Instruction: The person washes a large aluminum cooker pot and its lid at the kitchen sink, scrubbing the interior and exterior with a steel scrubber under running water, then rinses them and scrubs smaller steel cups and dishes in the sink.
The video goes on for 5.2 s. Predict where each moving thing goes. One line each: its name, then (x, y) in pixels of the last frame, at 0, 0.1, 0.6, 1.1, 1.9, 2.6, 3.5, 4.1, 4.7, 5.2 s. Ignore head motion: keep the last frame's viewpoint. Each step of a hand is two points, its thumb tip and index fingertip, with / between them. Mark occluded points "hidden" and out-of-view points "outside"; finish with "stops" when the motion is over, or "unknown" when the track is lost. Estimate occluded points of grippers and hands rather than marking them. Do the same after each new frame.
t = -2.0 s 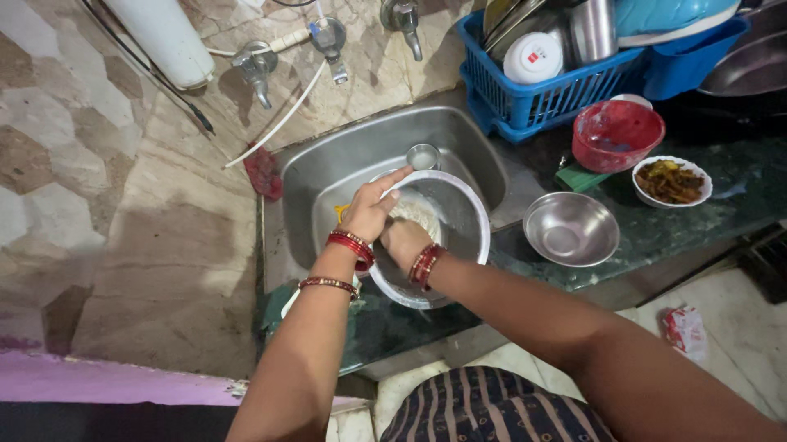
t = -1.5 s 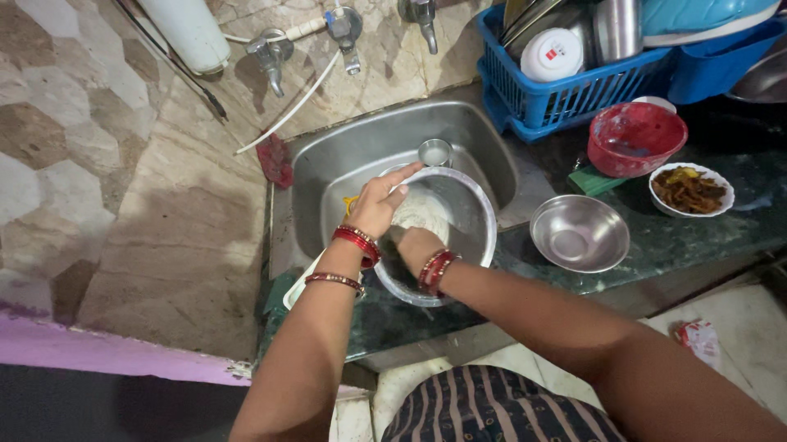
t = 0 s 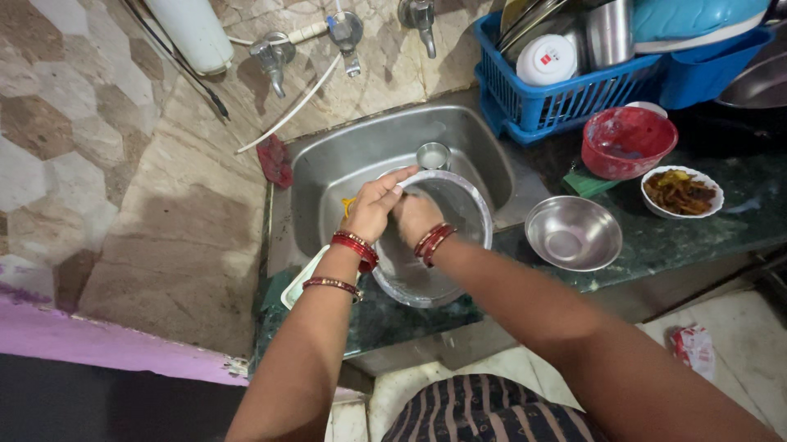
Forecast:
steel wool scrubber: hidden (415, 195) hidden hidden hidden hidden (418, 199) (408, 197) (390, 234) (405, 187)
left hand: (399, 191)/(414, 172) (396, 190)/(412, 170) (399, 190)/(414, 171) (394, 187)/(408, 168) (392, 189)/(407, 171) (392, 188)/(408, 169) (394, 188)/(409, 170) (392, 191)/(409, 174) (367, 164)/(397, 164) (401, 178)/(371, 134)
right hand: (398, 208)/(398, 209) (416, 206)/(416, 208) (388, 221)/(388, 220) (387, 243)/(391, 248) (385, 225)/(383, 224) (392, 218)/(390, 215) (417, 215)/(418, 214) (402, 196)/(406, 194) (390, 230)/(394, 211) (402, 195)/(396, 169)

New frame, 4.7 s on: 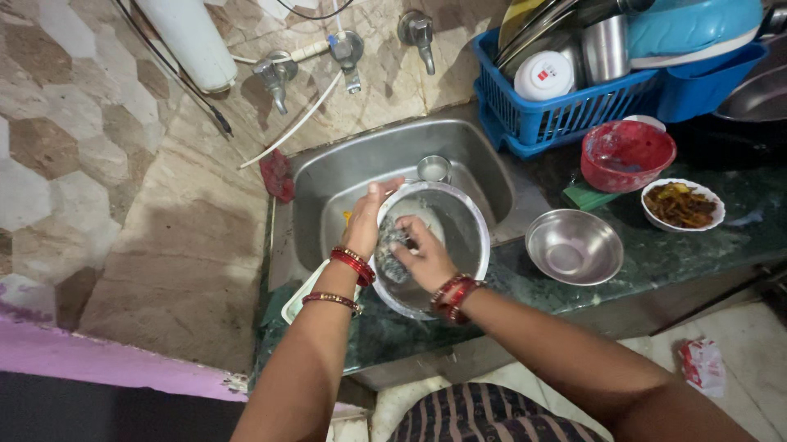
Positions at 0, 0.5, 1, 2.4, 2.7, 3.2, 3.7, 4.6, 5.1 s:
large aluminum pot: (429, 249) (432, 251) (428, 254) (419, 257) (429, 258) (417, 252) (424, 246) (412, 239) (427, 247)
steel wool scrubber: (393, 249) (408, 203) (474, 206) (457, 224) hidden hidden hidden (458, 234) hidden
left hand: (372, 181)/(401, 181) (404, 194)/(375, 151) (402, 216)/(380, 156) (381, 238)/(386, 198) (386, 234)/(394, 205) (377, 238)/(375, 212) (383, 244)/(378, 225) (369, 244)/(358, 218) (384, 243)/(376, 237)
right hand: (394, 245)/(398, 226) (405, 211)/(399, 186) (470, 196)/(481, 194) (475, 185)/(476, 199) (396, 194)/(404, 191) (458, 178)/(465, 186) (450, 174)/(458, 182) (477, 194)/(477, 201) (449, 171)/(457, 178)

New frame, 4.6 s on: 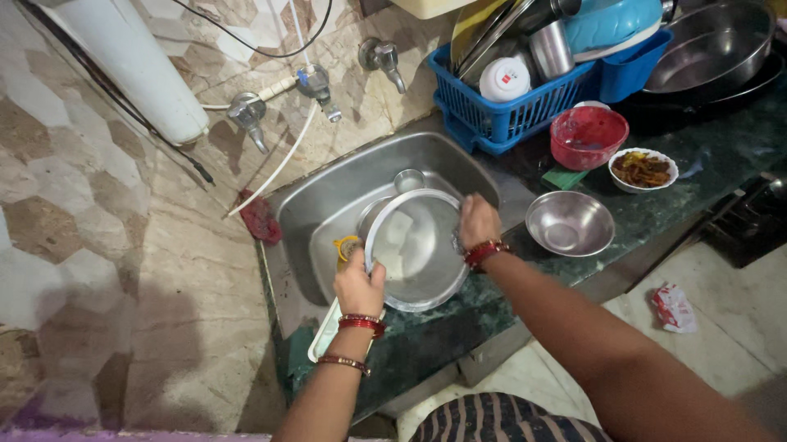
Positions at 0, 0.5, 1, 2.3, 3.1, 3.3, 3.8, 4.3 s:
large aluminum pot: (418, 249) (437, 253) (446, 252) (421, 241) (441, 227) (440, 225) (435, 203) (444, 219)
steel wool scrubber: (457, 236) hidden hidden (472, 215) (444, 180) (443, 176) (446, 175) (450, 174)
left hand: (379, 262)/(363, 239) (396, 257)/(385, 254) (402, 257)/(392, 236) (423, 271)/(423, 266) (408, 204)/(403, 208) (408, 203)/(404, 205) (391, 192)/(394, 203) (415, 186)/(406, 204)
right hand: (469, 194)/(468, 202) (443, 176)/(450, 182) (400, 197)/(405, 194) (475, 191)/(468, 204) (442, 184)/(447, 168) (436, 180)/(443, 165) (427, 266)/(416, 243) (446, 182)/(439, 166)

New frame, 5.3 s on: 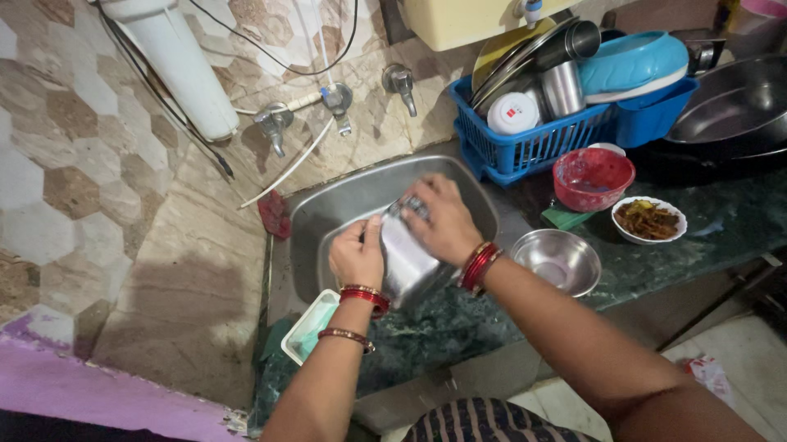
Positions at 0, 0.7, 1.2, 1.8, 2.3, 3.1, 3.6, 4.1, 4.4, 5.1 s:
large aluminum pot: (413, 252) (415, 227) (419, 248) (414, 243) (425, 236) (398, 242) (413, 238) (417, 248) (402, 251) (413, 234)
steel wool scrubber: (413, 209) (459, 174) (424, 195) (423, 191) (418, 203) (410, 221) (453, 183) (414, 202) (395, 214) (422, 193)
left hand: (378, 216)/(373, 225) (340, 212)/(353, 218) (377, 212)/(378, 218) (368, 209)/(367, 227) (372, 212)/(368, 218) (366, 213)/(363, 218) (345, 211)/(353, 228) (383, 213)/(380, 215) (367, 212)/(367, 218) (351, 212)/(355, 229)
right hand: (405, 214)/(408, 196) (458, 178)/(455, 174) (412, 206)/(417, 186) (405, 195)/(409, 184) (451, 208)/(439, 213) (401, 227)/(399, 210) (451, 187)/(438, 187) (404, 216)/(404, 194) (389, 226)/(395, 204) (441, 205)/(428, 210)

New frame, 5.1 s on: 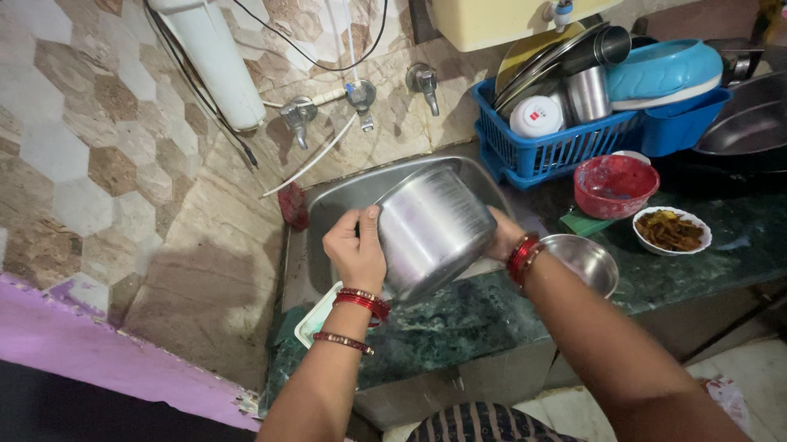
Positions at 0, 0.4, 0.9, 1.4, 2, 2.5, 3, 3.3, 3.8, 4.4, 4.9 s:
large aluminum pot: (432, 232) (419, 227) (420, 237) (414, 214) (396, 208) (394, 213) (365, 214) (328, 222) (317, 229) (322, 232) (332, 223)
steel wool scrubber: (444, 192) (456, 184) (438, 181) (478, 228) (400, 221) (451, 182) (426, 232) (402, 278) (354, 314) (353, 325) (387, 296)
left hand: (374, 205)/(375, 222) (374, 198)/(370, 212) (376, 205)/(374, 218) (342, 193)/(357, 204) (332, 203)/(348, 213) (333, 204)/(351, 210) (304, 214)/(320, 223) (279, 220)/(292, 227) (265, 225)/(286, 230) (273, 229)/(294, 229) (283, 220)/(301, 218)
right hand: (460, 205)/(446, 209) (442, 186)/(448, 174) (419, 185)/(426, 169) (466, 198)/(453, 198) (399, 230)/(392, 212) (442, 183)/(448, 160) (418, 233)/(428, 216) (404, 261)/(397, 266) (354, 322)/(347, 305) (362, 325)/(353, 317) (382, 294)/(381, 284)

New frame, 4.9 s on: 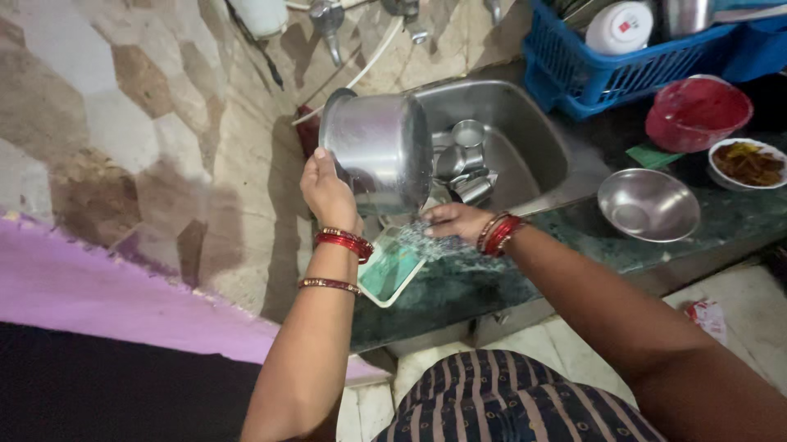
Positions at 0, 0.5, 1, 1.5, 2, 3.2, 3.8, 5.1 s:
large aluminum pot: (375, 153) (418, 152) (461, 143) (466, 125) (495, 139) (499, 172) (487, 106) (379, 146)
steel wool scrubber: (427, 236) (510, 138) (569, 118) (566, 166) (603, 87) (558, 109) (494, 189) (393, 249)
left hand: (318, 150)/(336, 148) (360, 144)/(377, 148) (393, 127)/(413, 130) (395, 126)/(415, 123) (433, 121)/(434, 131) (431, 135)/(438, 154) (499, 157)/(446, 144) (410, 200)/(394, 189)
right hand: (424, 234)/(418, 223) (506, 154)/(508, 133) (527, 130)/(525, 102) (531, 171)/(535, 145) (561, 83)/(553, 74) (539, 119)/(521, 116) (473, 159)/(445, 166) (413, 218)/(399, 216)

